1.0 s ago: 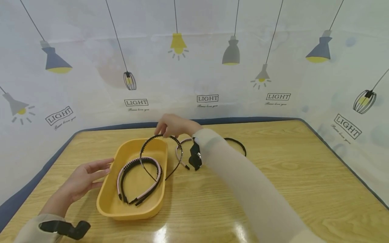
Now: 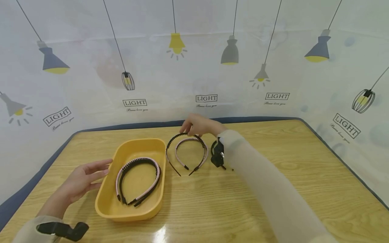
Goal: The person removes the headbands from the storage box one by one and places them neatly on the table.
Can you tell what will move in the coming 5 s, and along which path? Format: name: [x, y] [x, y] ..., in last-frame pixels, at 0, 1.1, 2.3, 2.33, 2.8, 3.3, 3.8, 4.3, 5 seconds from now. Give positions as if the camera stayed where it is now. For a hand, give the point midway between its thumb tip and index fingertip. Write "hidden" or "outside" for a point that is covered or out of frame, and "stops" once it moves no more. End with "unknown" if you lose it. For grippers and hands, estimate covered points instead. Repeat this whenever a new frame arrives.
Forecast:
black headband with silver decoration: [186, 153] [210, 152] [237, 157] [237, 157] [246, 158] [255, 159] [262, 160] [266, 159] [266, 157]
right hand: [185, 133] [209, 134] [236, 138] [237, 138] [243, 139] [252, 141] [259, 142] stops

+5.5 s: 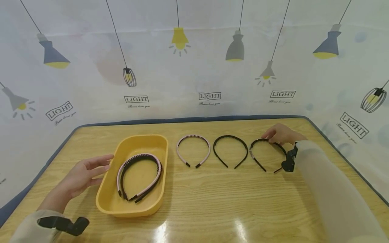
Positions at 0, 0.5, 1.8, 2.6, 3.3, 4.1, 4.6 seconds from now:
right hand: [262, 138] [262, 137] [243, 131] [218, 130] [200, 133] [185, 135] [175, 136]

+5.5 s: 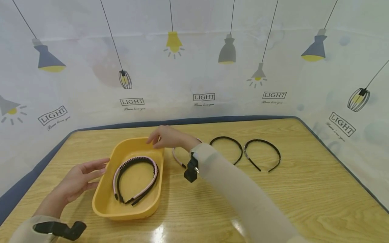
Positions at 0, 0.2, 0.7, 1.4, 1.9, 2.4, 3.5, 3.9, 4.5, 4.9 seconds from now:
right hand: [152, 145] [150, 146] [141, 148] [134, 150] [135, 152] [138, 153] [141, 155] [140, 154] [137, 154] [137, 153]

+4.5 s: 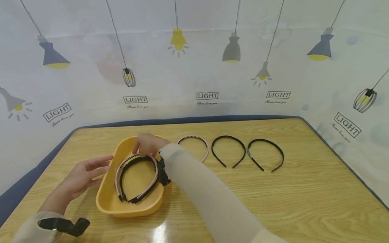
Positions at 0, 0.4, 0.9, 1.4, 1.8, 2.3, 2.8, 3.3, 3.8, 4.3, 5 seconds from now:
pink headband with black tips: [137, 177] [136, 175] [135, 173] [138, 169] [141, 166] [147, 163] [158, 164] [164, 167] [173, 169] [181, 171] [194, 174]
right hand: [140, 152] [140, 151] [139, 148] [142, 144] [144, 141] [150, 139] [159, 139] [165, 142] [172, 144] [181, 145] [192, 148]

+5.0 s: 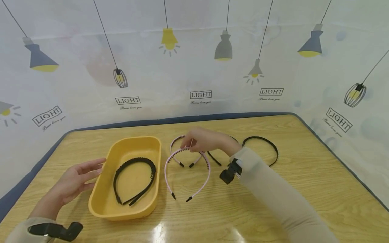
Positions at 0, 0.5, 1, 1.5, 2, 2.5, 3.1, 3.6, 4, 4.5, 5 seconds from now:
pink headband with black tips: [188, 174] [191, 180] [190, 186] [187, 190] [184, 191] stops
right hand: [186, 148] [189, 155] [187, 161] [184, 164] [181, 166] [180, 167] [181, 168] [181, 169] [179, 167] [172, 162] [165, 159]

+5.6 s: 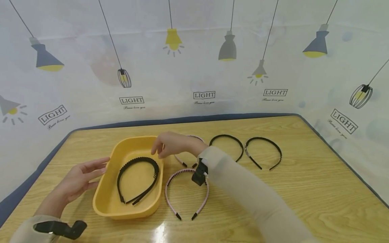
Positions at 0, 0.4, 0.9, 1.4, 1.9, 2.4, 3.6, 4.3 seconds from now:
right hand: [158, 154] [149, 152] [142, 152] [137, 150] [135, 151] [130, 154] [138, 154] [140, 156]

